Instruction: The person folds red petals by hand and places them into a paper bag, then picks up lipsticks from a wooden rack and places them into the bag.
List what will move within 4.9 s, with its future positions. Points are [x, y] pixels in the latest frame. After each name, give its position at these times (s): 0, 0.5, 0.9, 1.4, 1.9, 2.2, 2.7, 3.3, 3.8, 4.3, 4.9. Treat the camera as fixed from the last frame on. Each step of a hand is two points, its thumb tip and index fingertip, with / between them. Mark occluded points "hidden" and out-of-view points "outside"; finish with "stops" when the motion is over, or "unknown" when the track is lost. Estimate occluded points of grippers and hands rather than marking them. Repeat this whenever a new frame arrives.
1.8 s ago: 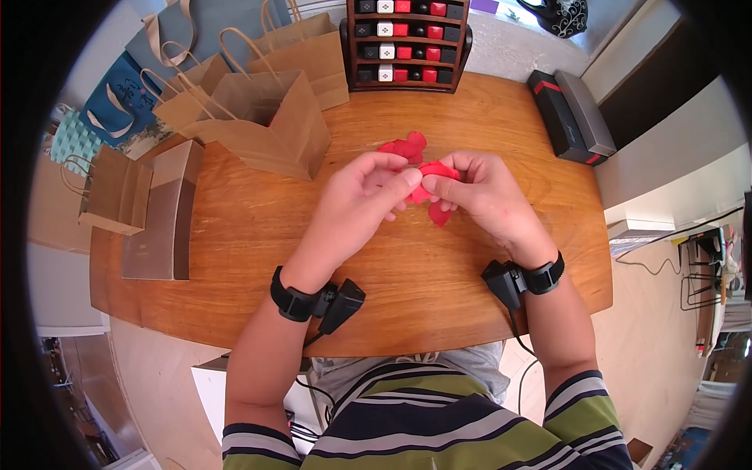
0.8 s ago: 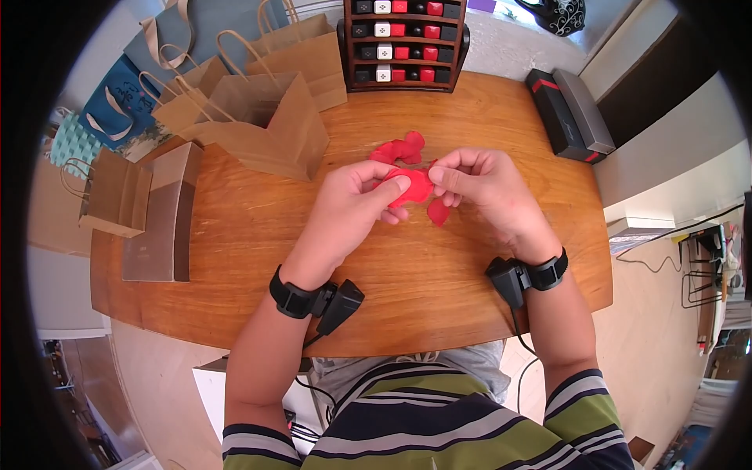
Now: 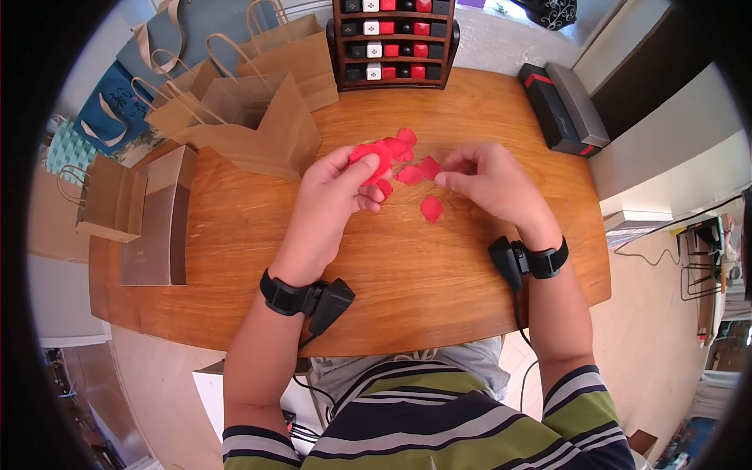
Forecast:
stack of red petals: [371, 161] [376, 165] [392, 176] [380, 172] [353, 160] stops
single red petal: [431, 209] [433, 209] [419, 183] hidden hidden hidden hidden hidden hidden hidden hidden
single red petal: [429, 168] [429, 168] [429, 168] [429, 168] [421, 173] [418, 178] [419, 166] [413, 178] [407, 175] [409, 185] [409, 183]
left hand: [373, 157]/[384, 157] [369, 157]/[384, 157] [379, 149]/[405, 172] [384, 165]/[394, 168] [353, 154]/[367, 151] [355, 156]/[370, 152] [355, 154]/[371, 153] [352, 150]/[370, 151] stops
right hand: [441, 179]/[449, 174] [438, 210]/[444, 202] [422, 184]/[426, 181] [441, 154]/[443, 156] [431, 172]/[437, 167] [418, 175]/[433, 166] [418, 165]/[421, 164] [418, 190]/[420, 174] [408, 179]/[408, 170] [410, 188]/[417, 182] [408, 191]/[412, 182]

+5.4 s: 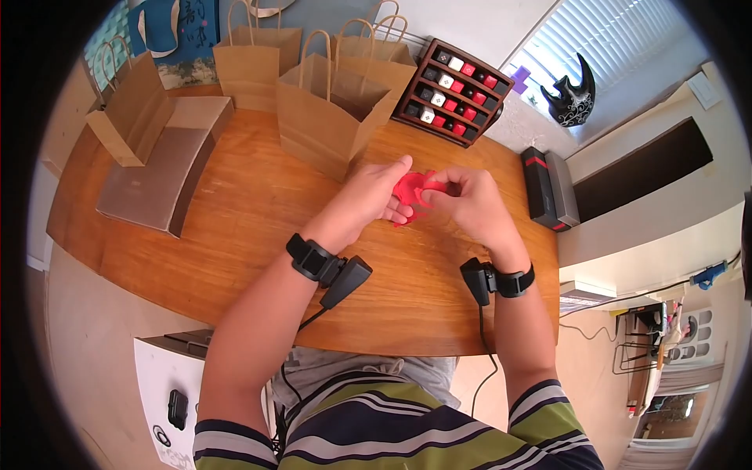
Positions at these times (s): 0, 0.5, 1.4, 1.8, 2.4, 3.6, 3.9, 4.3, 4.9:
stack of red petals: [408, 188] [415, 190] [414, 188] [408, 182] [401, 181] [416, 204] [414, 210] [412, 192] [419, 186]
left hand: [412, 161]/[420, 188] [413, 186]/[422, 191] [409, 178]/[421, 184] [410, 179]/[417, 184] [402, 177]/[410, 178] [422, 175]/[431, 197] [428, 181]/[434, 201] [411, 170]/[428, 178] [412, 173]/[431, 177]
right hand: [427, 195]/[429, 193] [430, 183]/[430, 181] [437, 206]/[438, 202] [441, 171]/[442, 170] [432, 190]/[436, 188] [439, 190]/[440, 194] [424, 201]/[435, 208] [422, 213]/[434, 213] [417, 219]/[417, 202]

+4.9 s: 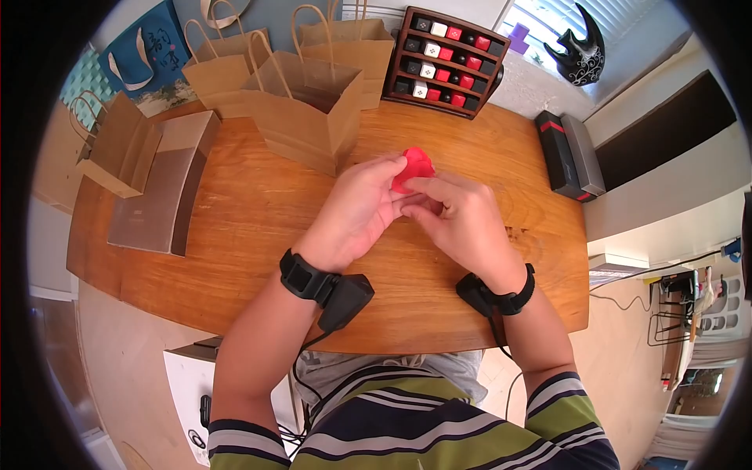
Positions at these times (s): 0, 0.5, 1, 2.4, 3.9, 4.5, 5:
stack of red petals: [412, 170] [415, 166] [414, 168] [426, 181] [401, 184] [398, 179] [427, 174]
left hand: [401, 158]/[425, 158] [411, 165]/[429, 162] [412, 165]/[426, 163] [422, 179]/[429, 172] [385, 151]/[394, 152] [387, 151]/[398, 155] [421, 164]/[421, 167]
right hand: [414, 208]/[411, 190] [423, 201]/[420, 182] [428, 194]/[430, 187] [431, 185]/[428, 181] [424, 213]/[422, 184] [411, 191]/[407, 181] [441, 167]/[427, 170]

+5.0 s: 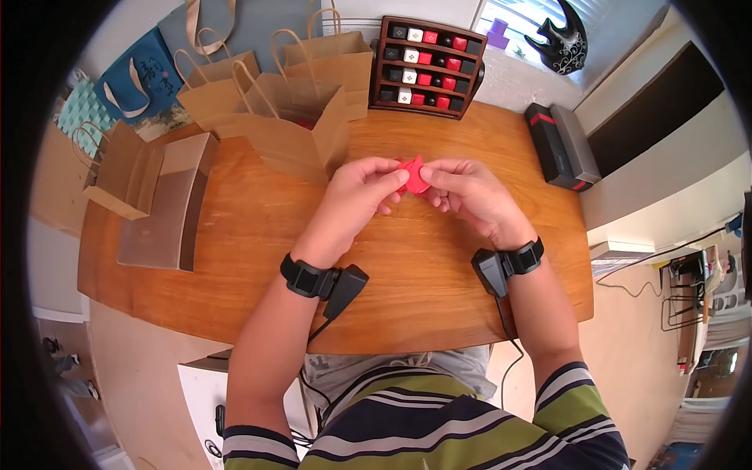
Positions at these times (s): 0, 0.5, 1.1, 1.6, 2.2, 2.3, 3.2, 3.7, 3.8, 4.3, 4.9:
stack of red petals: [414, 177] [422, 178] [427, 175] [418, 186] [414, 183] [413, 183] [406, 147] hidden hidden hidden hidden
left hand: [405, 169]/[408, 171] [405, 173]/[409, 177] [403, 172]/[404, 172] [414, 176]/[419, 174] [410, 180]/[407, 166] [410, 181]/[405, 164] [388, 158]/[398, 168] [373, 153]/[387, 162] [368, 153]/[383, 161] [365, 153]/[379, 158] [402, 166]/[410, 174]
right hand: [426, 170]/[414, 174] [432, 174]/[428, 175] [441, 163]/[437, 167] [425, 177]/[419, 183] [421, 179]/[417, 184] [420, 182]/[416, 184] [420, 139]/[412, 151] [332, 68]/[337, 75] [379, 93]/[381, 100] [426, 196]/[426, 178] [428, 181]/[420, 191]

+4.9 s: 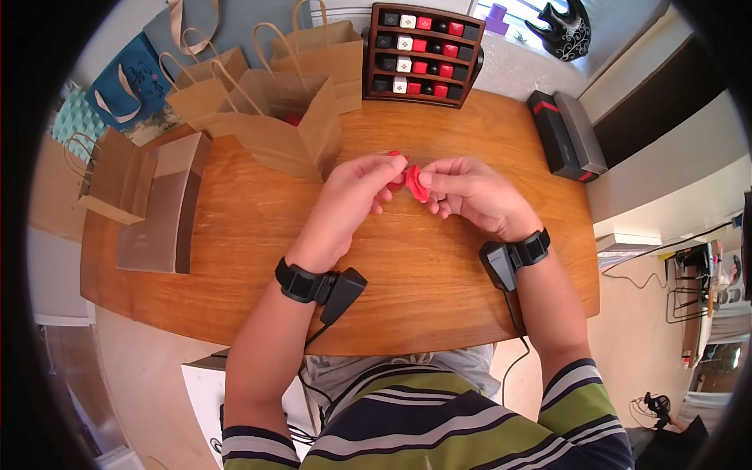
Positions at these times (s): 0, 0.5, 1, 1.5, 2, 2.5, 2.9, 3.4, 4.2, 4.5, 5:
small bunch of red petals: [416, 183] [413, 184] [408, 177] [410, 178] [371, 147] [367, 146] [385, 165] [399, 171] [395, 171] [399, 169] [391, 172]
single red petal: hidden hidden hidden hidden [390, 171] [401, 163] [419, 152] [408, 169] [416, 157] [407, 164] [418, 147]
left hand: [397, 159]/[406, 167] [405, 178]/[405, 178] [401, 169]/[402, 175] [404, 172]/[407, 178] [367, 144]/[373, 147] [360, 142]/[371, 146] [379, 153]/[388, 161] [387, 159]/[394, 169] [390, 166]/[397, 167] stops
right hand: [425, 175]/[417, 186] [423, 166]/[408, 188] [416, 181]/[411, 184] [416, 177]/[415, 187] [404, 177]/[414, 174] [403, 171]/[410, 172] [422, 161]/[420, 162] [405, 174]/[405, 177] [412, 161]/[411, 171] [405, 168]/[406, 176] [411, 158]/[409, 167]

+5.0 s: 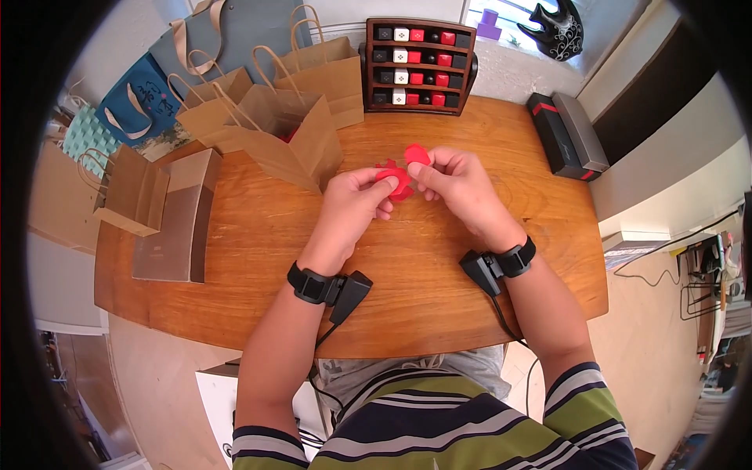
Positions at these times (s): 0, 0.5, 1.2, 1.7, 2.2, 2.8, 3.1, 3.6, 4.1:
single red petal: [416, 156] [403, 176] hidden hidden hidden hidden hidden hidden hidden
left hand: [394, 178]/[400, 178] [383, 159]/[398, 177] [395, 184]/[405, 181] [400, 185]/[410, 183] [393, 180]/[399, 176] stops
right hand: [410, 167]/[409, 176] [403, 185]/[409, 190] [401, 195]/[405, 201] [408, 198]/[418, 204] [405, 190]/[406, 186] [404, 184]/[408, 190] [408, 179]/[400, 184] [403, 188]/[402, 183] [404, 180]/[405, 179]

